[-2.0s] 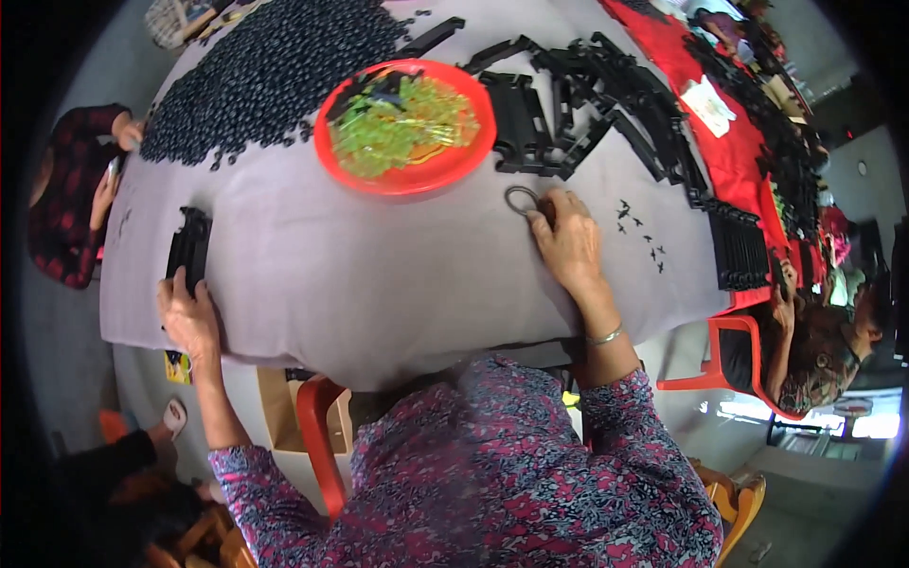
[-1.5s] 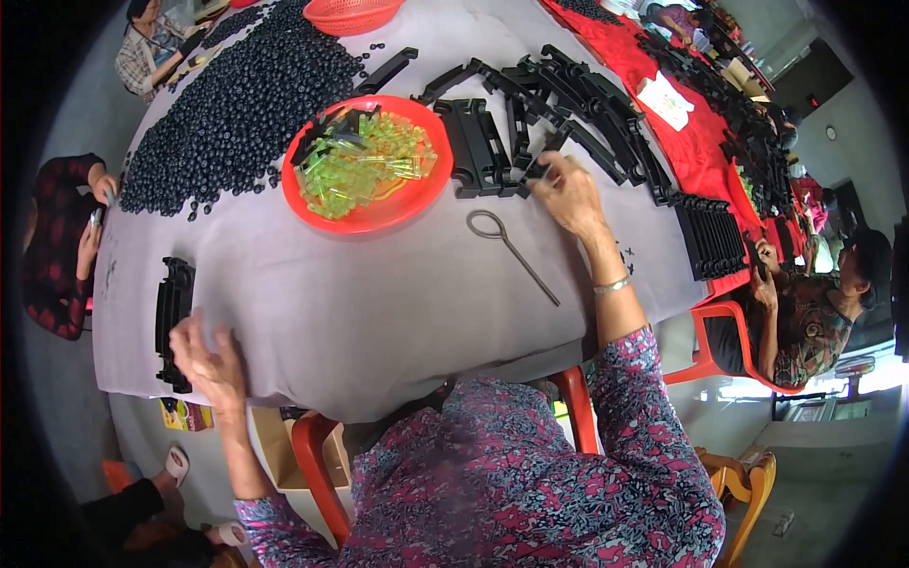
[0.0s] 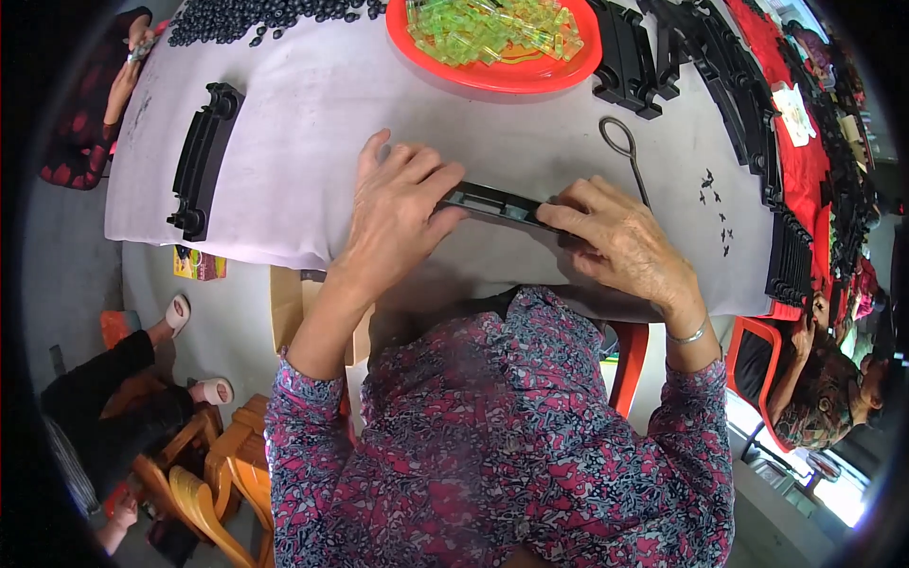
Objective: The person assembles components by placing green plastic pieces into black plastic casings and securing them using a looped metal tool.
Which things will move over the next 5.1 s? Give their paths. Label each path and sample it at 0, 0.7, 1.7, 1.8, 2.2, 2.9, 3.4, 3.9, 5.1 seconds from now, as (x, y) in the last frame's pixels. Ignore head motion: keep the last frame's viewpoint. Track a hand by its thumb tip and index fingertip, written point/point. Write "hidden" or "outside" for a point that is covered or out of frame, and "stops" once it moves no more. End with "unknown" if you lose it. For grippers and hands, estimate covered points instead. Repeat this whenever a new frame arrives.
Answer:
black plastic casing: (500, 206) (554, 160) (516, 199) (515, 198) (514, 199) (513, 202) (505, 212) (502, 213) (518, 212)
green plastic piece: hidden hidden hidden hidden hidden (544, 147) (515, 208) stops
left hand: (452, 215)/(457, 175) (491, 220)/(485, 172) (485, 222)/(493, 186) (488, 222)/(494, 185) (496, 224)/(502, 186) (493, 227)/(497, 188) (494, 233)/(497, 195) (496, 235)/(500, 196) (481, 219)/(486, 206)
right hand: (569, 243)/(550, 220) (521, 220)/(533, 188) (550, 59)/(549, 52) (536, 17)/(537, 10) (511, 7)/(509, 5) (551, 157)/(542, 140) (532, 220)/(518, 197) (530, 216)/(519, 198) (540, 209)/(525, 197)

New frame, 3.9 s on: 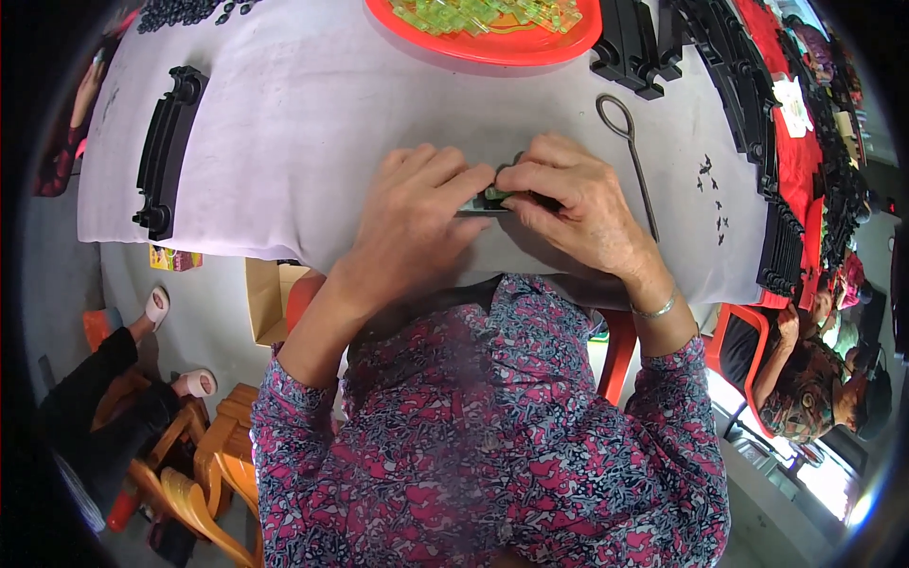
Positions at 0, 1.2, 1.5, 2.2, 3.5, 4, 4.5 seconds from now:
black plastic casing: (490, 203) (503, 202) (504, 202) (484, 202) (513, 208) stops
left hand: (481, 223)/(487, 180) (465, 205)/(470, 191) (465, 221)/(471, 188) (466, 220)/(459, 208) (470, 214)/(487, 209) stops
right hand: (519, 202)/(508, 183) (529, 194)/(513, 181) (565, 181)/(546, 166) (526, 211)/(510, 204) (511, 185)/(514, 184) (511, 192)/(529, 186) (513, 197)/(527, 189)

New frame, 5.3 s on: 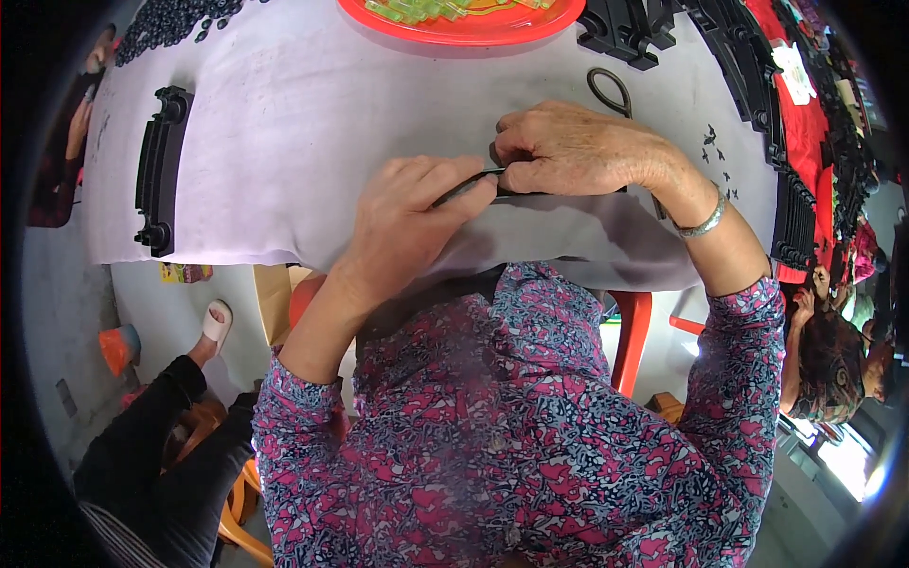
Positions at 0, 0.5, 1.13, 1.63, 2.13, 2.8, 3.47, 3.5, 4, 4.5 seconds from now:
looped metal tool: (623, 108) (623, 108) (623, 108) (623, 108) (623, 108) (623, 108) (623, 108) (623, 108) (623, 108) (638, 132)
black plastic casing: (506, 186) (508, 185) (522, 182) (530, 179) (530, 180) (508, 184) (512, 182) (512, 182) (525, 180) (537, 182)
left hand: (465, 206)/(486, 191) (466, 201)/(492, 183) (473, 197)/(504, 182) (473, 196)/(503, 182) (476, 197)/(500, 181) (481, 199)/(487, 184) (486, 198)/(491, 181) (486, 197)/(491, 181) (489, 200)/(490, 173) (503, 179)/(506, 155)
right hand: (510, 174)/(525, 169) (515, 172)/(531, 166) (536, 164)/(544, 153) (624, 125)/(643, 124) (623, 124)/(635, 122) (524, 169)/(529, 159) (524, 168)/(528, 157) (524, 169)/(529, 157) (562, 198)/(566, 159) (619, 126)/(636, 112)

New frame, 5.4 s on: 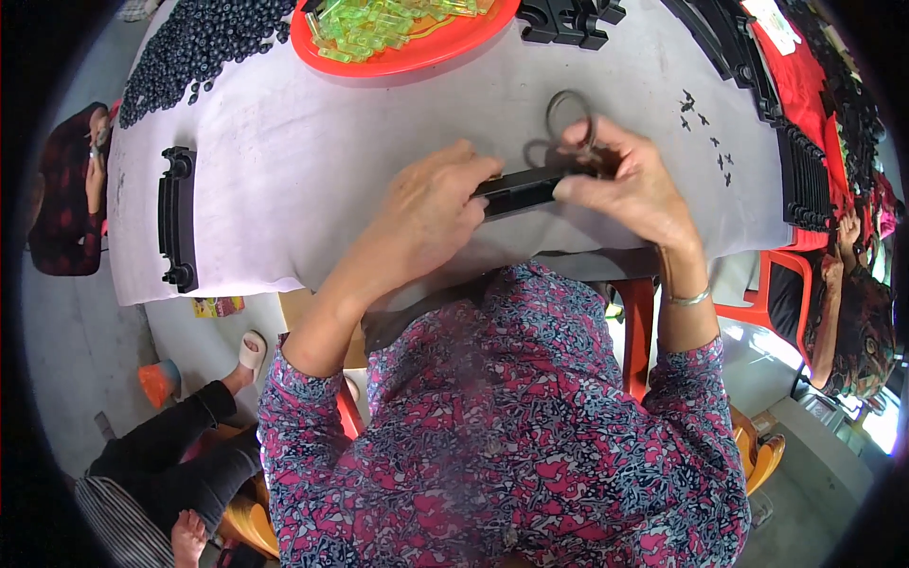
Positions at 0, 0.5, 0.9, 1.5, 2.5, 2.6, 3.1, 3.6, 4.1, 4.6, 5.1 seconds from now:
looped metal tool: (589, 145) (554, 169) (553, 177) (554, 182) (548, 179) (547, 179) (548, 178) (546, 178) (542, 171) (612, 112) (525, 121)
black plastic casing: (517, 192) (498, 187) (496, 186) (499, 190) (489, 187) (489, 187) (488, 183) (489, 180) (487, 172) (481, 177) (462, 176)
green plastic piece: (483, 186) (481, 187) (479, 183) (479, 187) (469, 185) (471, 185) (472, 181) (475, 175) (477, 166) (463, 172) (464, 170)
left hand: (468, 202)/(490, 164) (457, 190)/(486, 163) (456, 181)/(481, 151) (455, 190)/(498, 167) (456, 194)/(485, 150) (458, 195)/(487, 145) (461, 192)/(489, 153) (463, 180)/(486, 149) (460, 171)/(476, 148) (441, 212)/(443, 150) (433, 200)/(421, 161)
right hand: (563, 185)/(566, 148) (548, 195)/(551, 163) (549, 193)/(544, 161) (551, 196)/(541, 164) (549, 191)/(546, 165) (547, 193)/(548, 166) (548, 191)/(548, 163) (548, 188)/(545, 161) (547, 185)/(541, 156) (620, 72)/(600, 100) (584, 22)/(559, 114)

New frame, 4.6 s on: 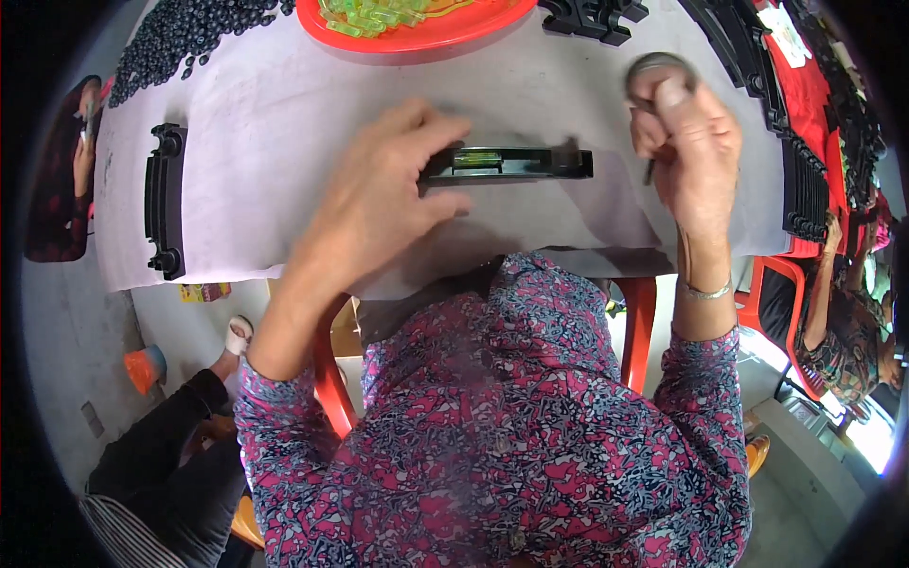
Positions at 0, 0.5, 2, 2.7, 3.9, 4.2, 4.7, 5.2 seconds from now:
looped metal tool: (656, 114) (594, 114) (586, 115) (684, 69) (575, 104) stops
black plastic casing: (497, 165) (471, 162) (470, 162) (489, 164) (481, 172) stops
small black plastic strip: hidden hidden hidden hidden hidden outside (443, 13) (471, 140)
left hand: (452, 198)/(460, 133) (443, 185)/(433, 144) (445, 188)/(434, 140) (444, 188)/(436, 149) (465, 201)/(454, 156) (464, 201)/(453, 156) (432, 178)/(407, 112) (445, 158)/(440, 135)
right hand: (657, 73)/(632, 98) (639, 21)/(598, 108) (594, 20)/(589, 115) (728, 4)/(708, 23) outside outside (470, 11)/(458, 5) (496, 131)/(485, 126)

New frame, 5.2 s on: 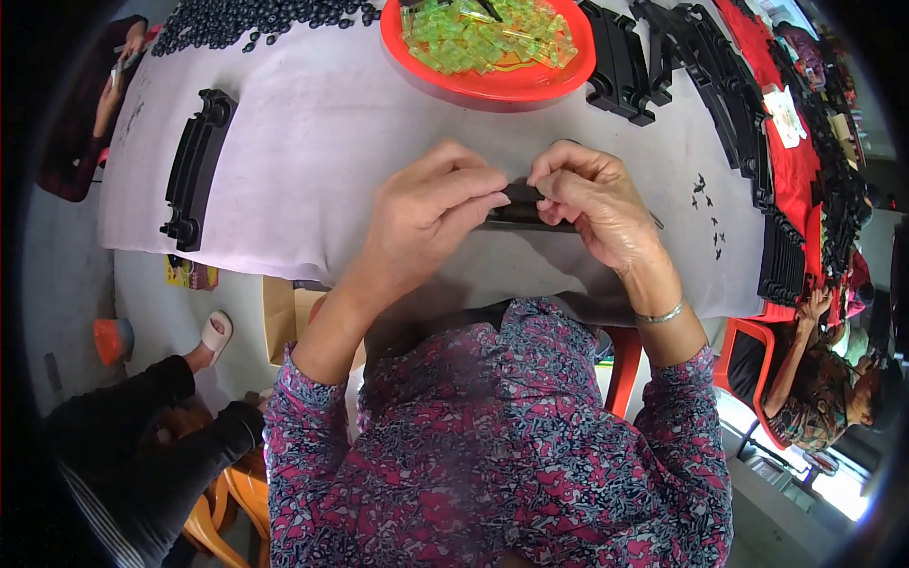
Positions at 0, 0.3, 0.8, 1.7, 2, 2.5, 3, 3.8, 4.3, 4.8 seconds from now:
black plastic casing: (518, 212) (518, 212) (518, 225) (508, 229) (508, 227) (505, 229) (505, 229) (517, 224) stops
small black plastic strip: (520, 189) (529, 196) (529, 221) (523, 222) (523, 221) (524, 222) (528, 221) (522, 220) (528, 215) hidden
left hand: (496, 200)/(499, 179) (518, 224)/(524, 186) (496, 244)/(493, 207) (498, 247)/(496, 207) (499, 247)/(496, 207) (486, 254)/(491, 210) (490, 248)/(491, 211) (487, 248)/(498, 228) stops
right hand: (540, 185)/(531, 179) (552, 186)/(555, 189) (553, 220)/(553, 217) (548, 217)/(551, 217) (547, 216)/(551, 215) (549, 213)/(552, 216) (555, 219)/(557, 214) (543, 215)/(551, 204) (540, 214)/(549, 208) (516, 248)/(518, 229)

